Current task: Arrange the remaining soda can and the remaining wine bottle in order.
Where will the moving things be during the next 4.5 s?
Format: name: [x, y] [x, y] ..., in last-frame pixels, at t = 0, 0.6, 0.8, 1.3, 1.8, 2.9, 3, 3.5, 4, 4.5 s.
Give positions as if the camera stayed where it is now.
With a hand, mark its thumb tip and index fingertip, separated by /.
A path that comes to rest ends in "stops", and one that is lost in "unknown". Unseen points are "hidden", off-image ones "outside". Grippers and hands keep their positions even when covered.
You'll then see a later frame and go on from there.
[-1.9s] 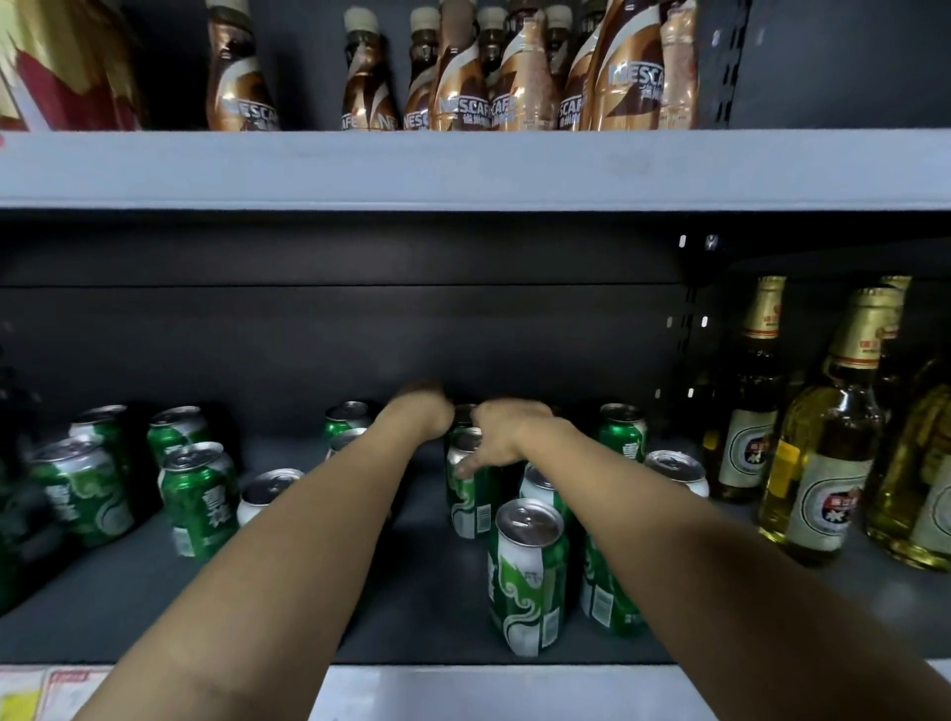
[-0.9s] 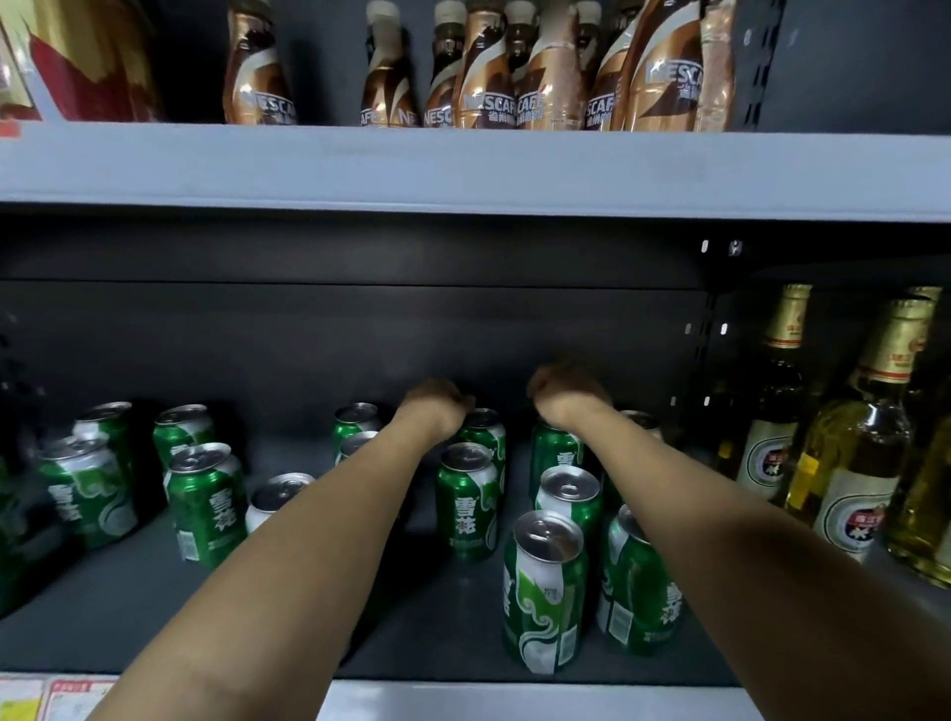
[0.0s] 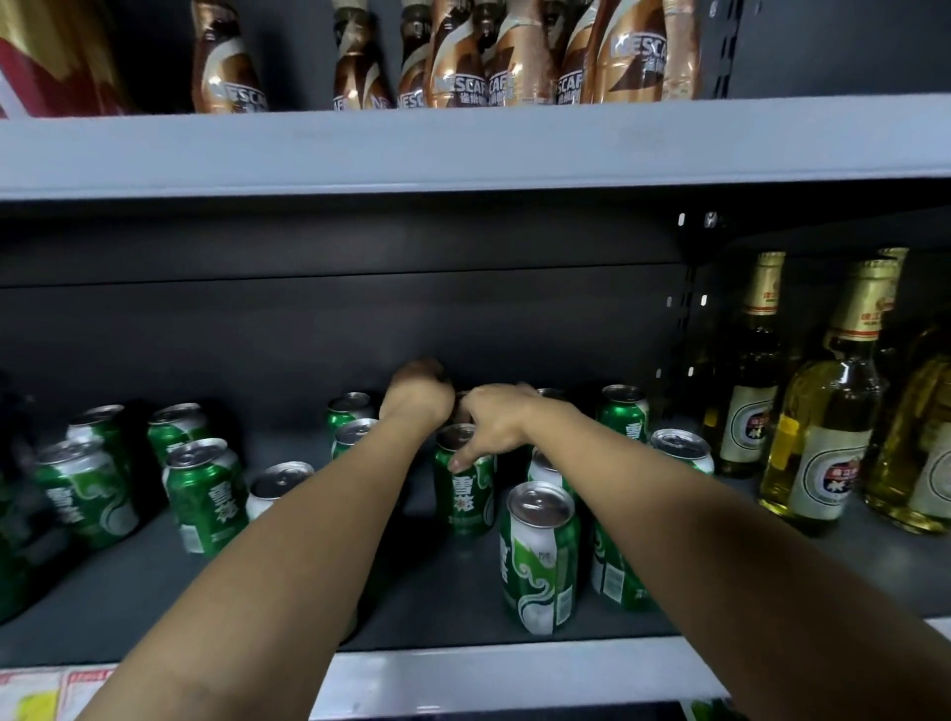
green beer can: [547, 470] [552, 470] [571, 468] [576, 470] [575, 450] stops
green beer can: [351, 410] [351, 410] [351, 410] [351, 410] [351, 410] [351, 410] [351, 410] [345, 421] [359, 439] [383, 432]
green beer can: [354, 437] [354, 437] [354, 437] [354, 437] [354, 437] [354, 437] [354, 437] [357, 460] [364, 464] [367, 464]
left hand: [438, 379]/[439, 379] [520, 393]/[531, 400] [508, 407]/[528, 410] [549, 419]/[548, 439] [589, 570]/[541, 474] [272, 431]/[279, 436] [281, 441]/[287, 445] [317, 400]/[319, 393] [368, 414]/[364, 398] [392, 400]/[387, 398]
right hand: [444, 465]/[467, 427] [567, 485]/[535, 445] [549, 454]/[570, 420] [544, 433]/[595, 417] [604, 534]/[616, 458] [409, 428]/[398, 413] [398, 431]/[385, 418] [345, 456]/[356, 413] [348, 454]/[374, 428] [360, 452]/[376, 439]

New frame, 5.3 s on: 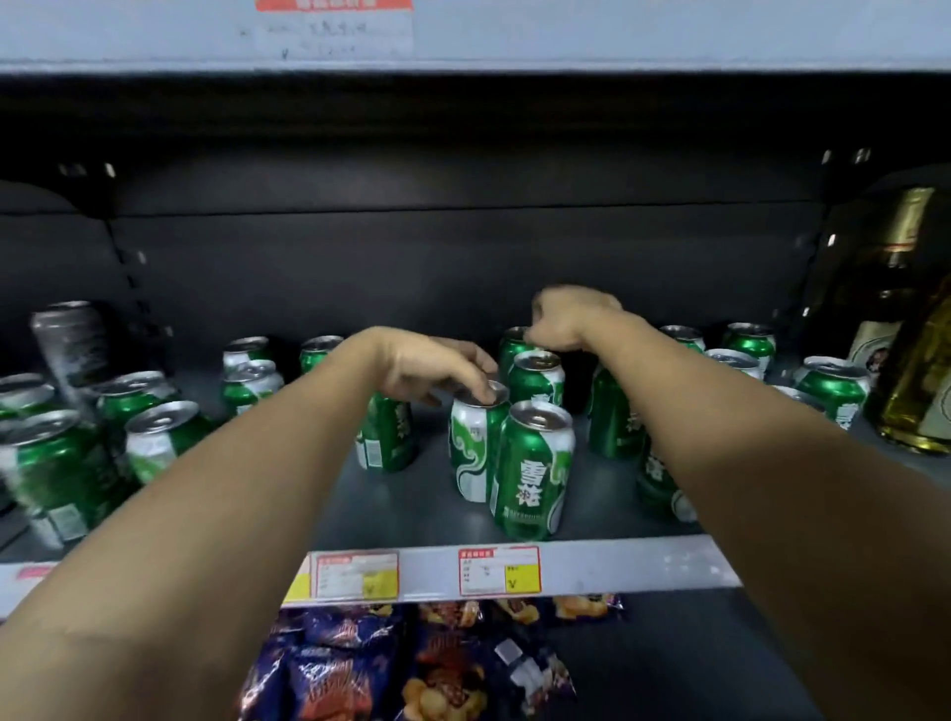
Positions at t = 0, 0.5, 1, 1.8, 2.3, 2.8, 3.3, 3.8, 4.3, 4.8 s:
green beer can: [664, 483] [664, 483] [664, 483] [664, 483] [664, 483] [635, 463] [414, 464] [312, 457] stops
green beer can: [799, 403] [799, 403] [799, 403] [799, 403] [799, 403] [753, 453] [508, 446] [387, 455] [389, 465] [369, 444]
green beer can: [475, 443] [456, 398] [449, 377] [437, 366] [445, 347] stops
green beer can: [532, 470] [519, 472] [481, 417] [453, 414] stops
green beer can: [385, 431] [385, 431] [385, 431] [385, 431] [385, 431] [385, 431] [385, 431] [385, 431] [393, 388] [378, 374]
left hand: [486, 410]/[499, 385] [477, 391]/[458, 354] [472, 352]/[451, 332] [438, 344]/[430, 328] [639, 309]/[619, 318] [685, 451]/[668, 404] [442, 449]/[421, 387] [321, 442]/[302, 400] [379, 389]/[399, 339] [388, 341]/[374, 353]
right hand: [523, 333]/[537, 333] [516, 471]/[521, 463] [478, 419]/[483, 386] [460, 413]/[451, 367] [705, 302]/[702, 295] [727, 426]/[753, 372] [470, 416]/[507, 376] [336, 433]/[379, 390] [347, 462]/[372, 394] [331, 436]/[361, 394]

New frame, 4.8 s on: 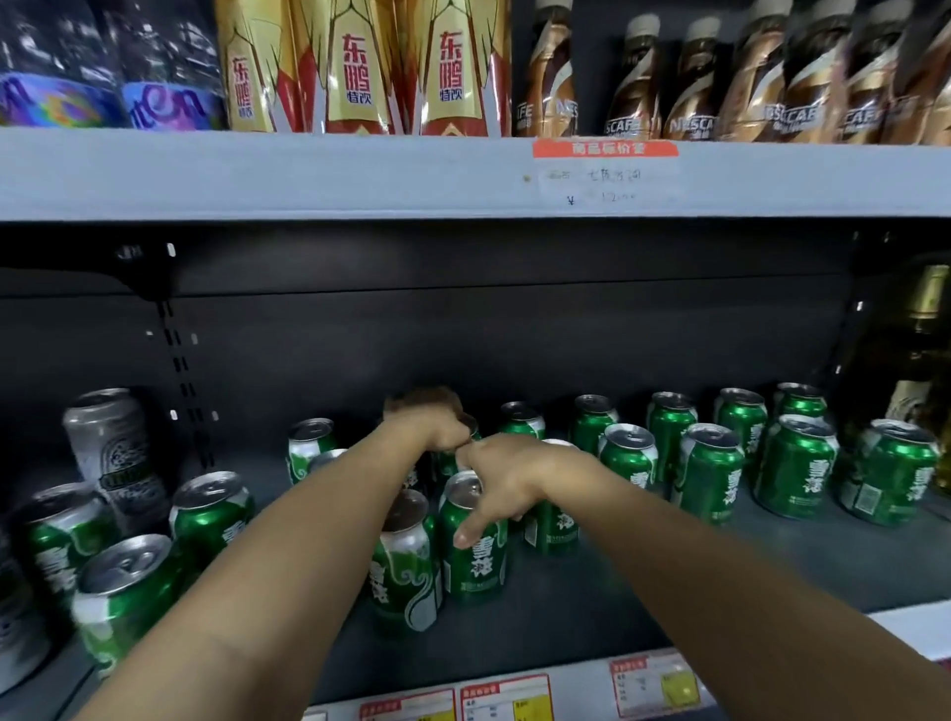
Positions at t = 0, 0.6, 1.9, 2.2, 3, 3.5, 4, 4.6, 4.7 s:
green beer can: [473, 538] [477, 534] [477, 534] [477, 534] [470, 523] [465, 505] stops
green beer can: [553, 505] [553, 505] [553, 505] [553, 505] [553, 505] [553, 505] [552, 501] [557, 479] [557, 479]
green beer can: [453, 453] [454, 449] [444, 462] [443, 461] [443, 434] [443, 434] [443, 434] hidden hidden
green beer can: [399, 455] [401, 461] [369, 485] [373, 484] [350, 451] stops
left hand: [470, 420]/[451, 431] [415, 464]/[405, 420] [429, 441]/[420, 406] [428, 439]/[417, 410] [429, 449]/[446, 416] [422, 459]/[431, 447] [471, 458]/[453, 435] [333, 452]/[347, 435] [282, 461]/[295, 435]
right hand: [454, 541]/[470, 487] [443, 435]/[452, 404] [428, 439]/[443, 412] [430, 439]/[445, 395] [456, 510]/[446, 461] [456, 466]/[454, 414] [532, 476]/[544, 436] [374, 453]/[387, 456] [392, 431]/[393, 436]

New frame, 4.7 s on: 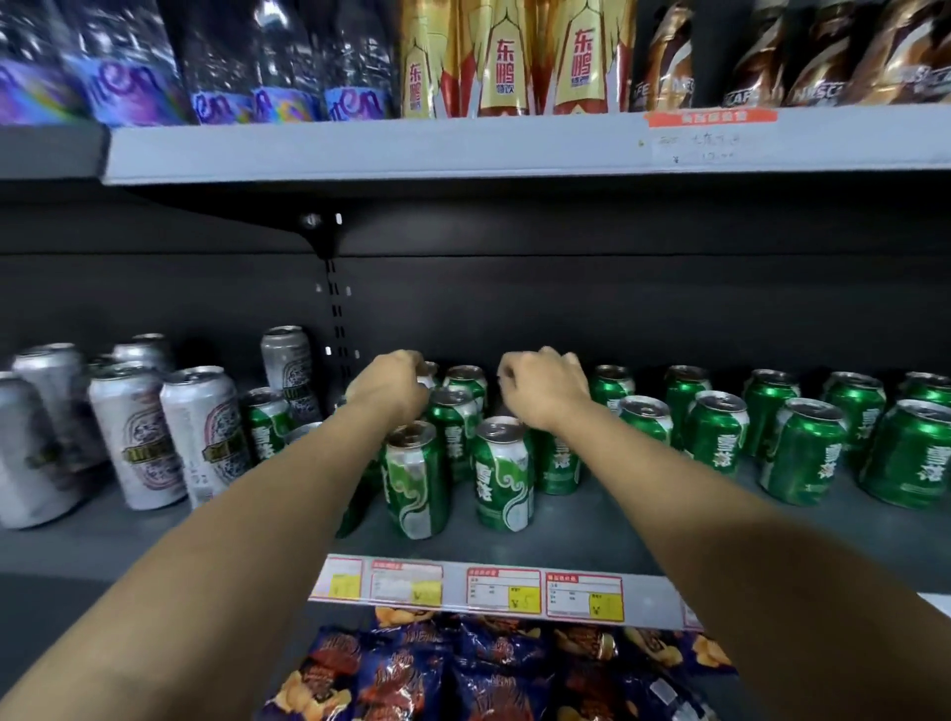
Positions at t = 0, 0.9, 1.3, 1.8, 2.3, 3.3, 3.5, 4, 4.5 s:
green beer can: [504, 473] [504, 473] [504, 473] [504, 473] [504, 473] [504, 473] [500, 474] [453, 407] [453, 400]
green beer can: [465, 385] [458, 391] [429, 397] hidden hidden hidden hidden hidden hidden
green beer can: [425, 378] [425, 409] [361, 400] [361, 392] hidden hidden hidden hidden hidden
green beer can: [452, 431] [452, 431] [452, 431] [449, 422] [447, 413] hidden hidden hidden hidden
left hand: [414, 384]/[423, 368] [436, 384]/[427, 356] [378, 383]/[366, 372] [334, 386]/[329, 373] [417, 378]/[400, 372] [485, 433]/[491, 414] [500, 470]/[521, 418] [476, 390]/[462, 367] [475, 371]/[464, 366]
right hand: [501, 369]/[500, 375] [437, 380]/[468, 369] [417, 360]/[439, 349] [351, 381]/[376, 368] [438, 425]/[451, 408] [505, 382]/[505, 388] [527, 360]/[527, 366] [516, 361]/[509, 351] [463, 386]/[486, 368]

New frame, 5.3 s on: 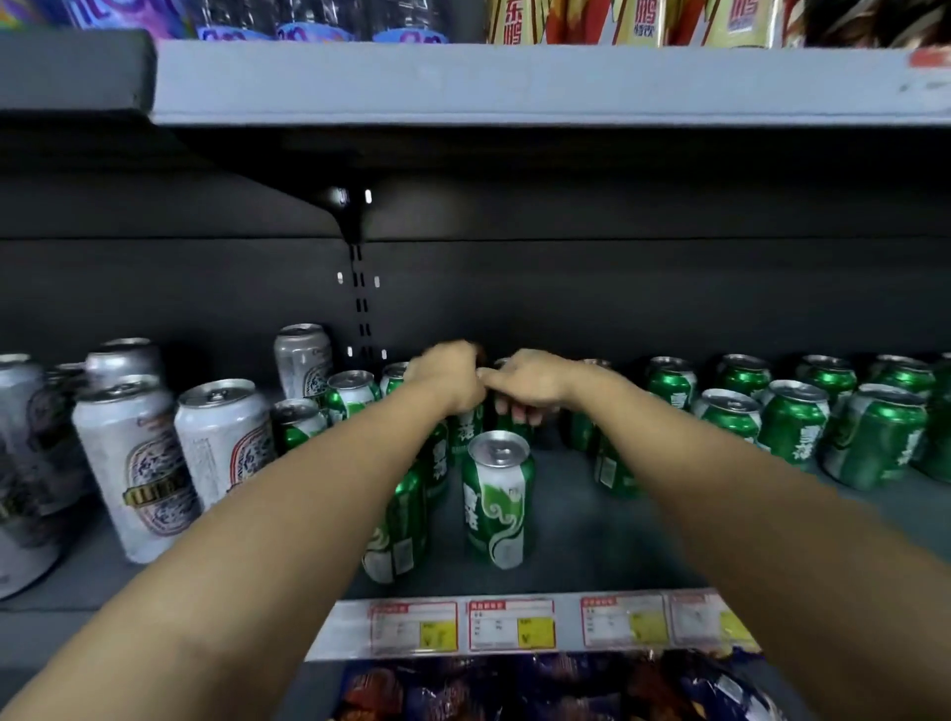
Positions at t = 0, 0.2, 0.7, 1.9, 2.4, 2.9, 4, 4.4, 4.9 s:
green beer can: [498, 498] [498, 498] [522, 469] [530, 452] stops
green beer can: [432, 458] [432, 458] [432, 458] [432, 458] [432, 458] [432, 458] [449, 461] [452, 497] hidden
green beer can: [395, 528] [395, 528] [395, 528] [395, 528] [395, 528] [395, 528] [395, 528] [392, 516] [441, 511]
left hand: [476, 378]/[479, 363] [462, 381]/[472, 362] [457, 396]/[478, 375] [427, 383]/[406, 360] [411, 390]/[396, 359] [400, 391]/[379, 368] [369, 387]/[377, 396] [342, 417]/[354, 440] [378, 467]/[395, 488]
right hand: [471, 370]/[503, 411] [474, 429]/[509, 443] [535, 462]/[495, 420] [466, 385]/[442, 349] [443, 402]/[442, 367] [427, 356]/[423, 347] [414, 447]/[386, 392] [371, 512]/[370, 441] [405, 504]/[430, 418]

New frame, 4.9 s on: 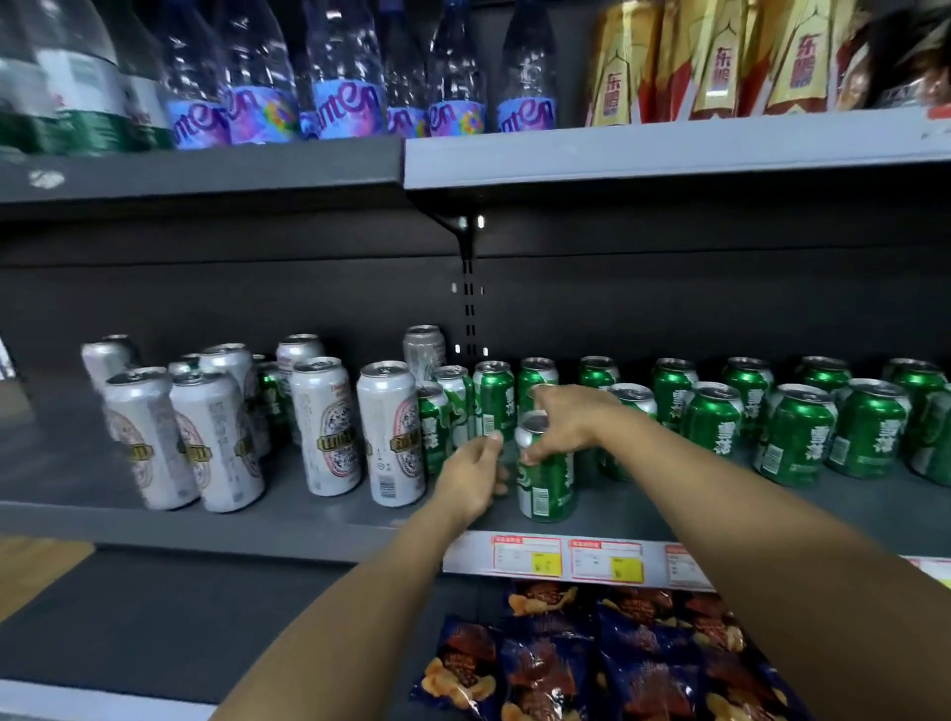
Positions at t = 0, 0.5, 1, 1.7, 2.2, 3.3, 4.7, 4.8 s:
tall silver beer can: [327, 425] [327, 425] [325, 421] [238, 471] outside outside outside outside
tall silver beer can: [391, 433] [391, 433] [395, 435] [337, 485] [12, 544] outside outside outside
left hand: [496, 431]/[506, 451] [368, 399]/[358, 392] [359, 426]/[311, 401] [279, 467]/[227, 458] outside outside [157, 453]/[152, 405] [173, 462]/[168, 427]
right hand: [519, 458]/[534, 397] [391, 364]/[434, 348] [353, 398]/[393, 363] [287, 434]/[342, 381] outside/[11, 423] outside/[16, 331] [174, 431]/[226, 374] [168, 444]/[233, 386]

